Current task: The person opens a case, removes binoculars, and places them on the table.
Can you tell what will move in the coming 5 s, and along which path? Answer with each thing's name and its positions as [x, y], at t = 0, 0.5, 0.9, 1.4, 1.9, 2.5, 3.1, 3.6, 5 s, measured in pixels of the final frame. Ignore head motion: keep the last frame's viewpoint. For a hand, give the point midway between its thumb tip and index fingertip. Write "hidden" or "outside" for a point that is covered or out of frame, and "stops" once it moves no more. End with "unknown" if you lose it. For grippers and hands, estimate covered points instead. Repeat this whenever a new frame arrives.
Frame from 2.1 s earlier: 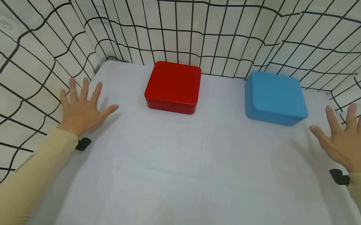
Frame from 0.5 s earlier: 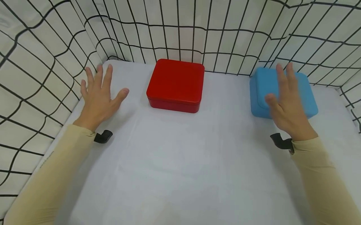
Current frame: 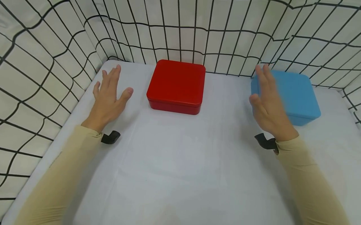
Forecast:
red case lid: [177, 83] [177, 83] [177, 83] [177, 83] [177, 83] [176, 83] [175, 87] [174, 94] [173, 105]
red case base: [174, 109] [174, 109] [174, 109] [174, 109] [174, 109] [174, 109] [173, 114] [171, 123] [170, 133]
left hand: [121, 77] [125, 74] [124, 78] [134, 82] [137, 85] [141, 90] [140, 95] [138, 101] [136, 98]
right hand: [246, 81] [221, 80] [215, 82] [211, 87] [204, 91] [197, 98] [194, 105] [192, 116] [196, 111]

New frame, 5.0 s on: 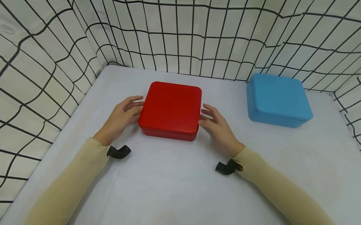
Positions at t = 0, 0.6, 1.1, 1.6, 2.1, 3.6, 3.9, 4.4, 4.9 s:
red case lid: [171, 108] [171, 108] [170, 113] [169, 119] [168, 125] stops
red case base: [168, 135] [168, 135] [168, 142] [166, 149] [166, 156] stops
left hand: [136, 101] [139, 100] [138, 104] [136, 109] [135, 114] stops
right hand: [194, 113] [191, 110] [190, 114] [189, 120] [191, 126] [193, 127] stops

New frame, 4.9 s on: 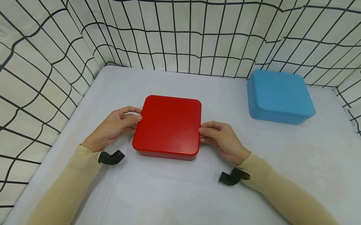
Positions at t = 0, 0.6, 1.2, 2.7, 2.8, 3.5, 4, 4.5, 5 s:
red case lid: [168, 125] [168, 125] [167, 125] [167, 107] [167, 106] [167, 98] [169, 90] [172, 83] [174, 78]
left hand: [136, 116] [135, 115] [134, 115] [130, 99] [131, 99] [131, 91] [134, 84] [138, 77] [141, 72]
right hand: [193, 128] [193, 127] [193, 126] [195, 106] [195, 105] [193, 95] [195, 88] [196, 81] [196, 77]

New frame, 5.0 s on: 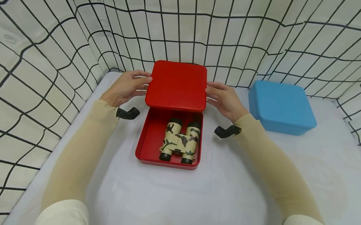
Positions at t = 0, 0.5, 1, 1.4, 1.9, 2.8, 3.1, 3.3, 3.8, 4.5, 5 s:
red case lid: [177, 86] [178, 84] [180, 86] [180, 87] [180, 89] [181, 90] [181, 91] [181, 92] stops
left hand: [145, 79] [148, 77] [151, 80] [152, 82] [152, 84] [153, 86] [153, 88] [153, 89] [154, 91] [146, 91] [142, 99]
right hand: [199, 85] [199, 83] [199, 85] [198, 87] [197, 89] [198, 91] [197, 92] [197, 93] [196, 95] [198, 94] [195, 99]

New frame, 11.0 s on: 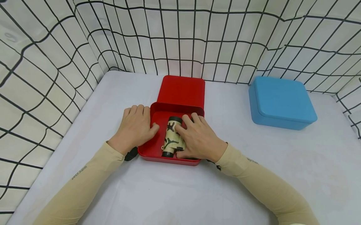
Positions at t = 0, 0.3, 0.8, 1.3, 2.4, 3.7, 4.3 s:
red case base: [162, 133] [162, 133] [161, 133] [161, 133] [162, 133] [171, 133] [173, 133]
camouflage binoculars: [176, 138] [176, 138] [175, 137] [177, 135] [180, 131] [194, 129] [204, 130]
right hand: [171, 142] [171, 141] [171, 139] [172, 136] [176, 132] [191, 130] [199, 131]

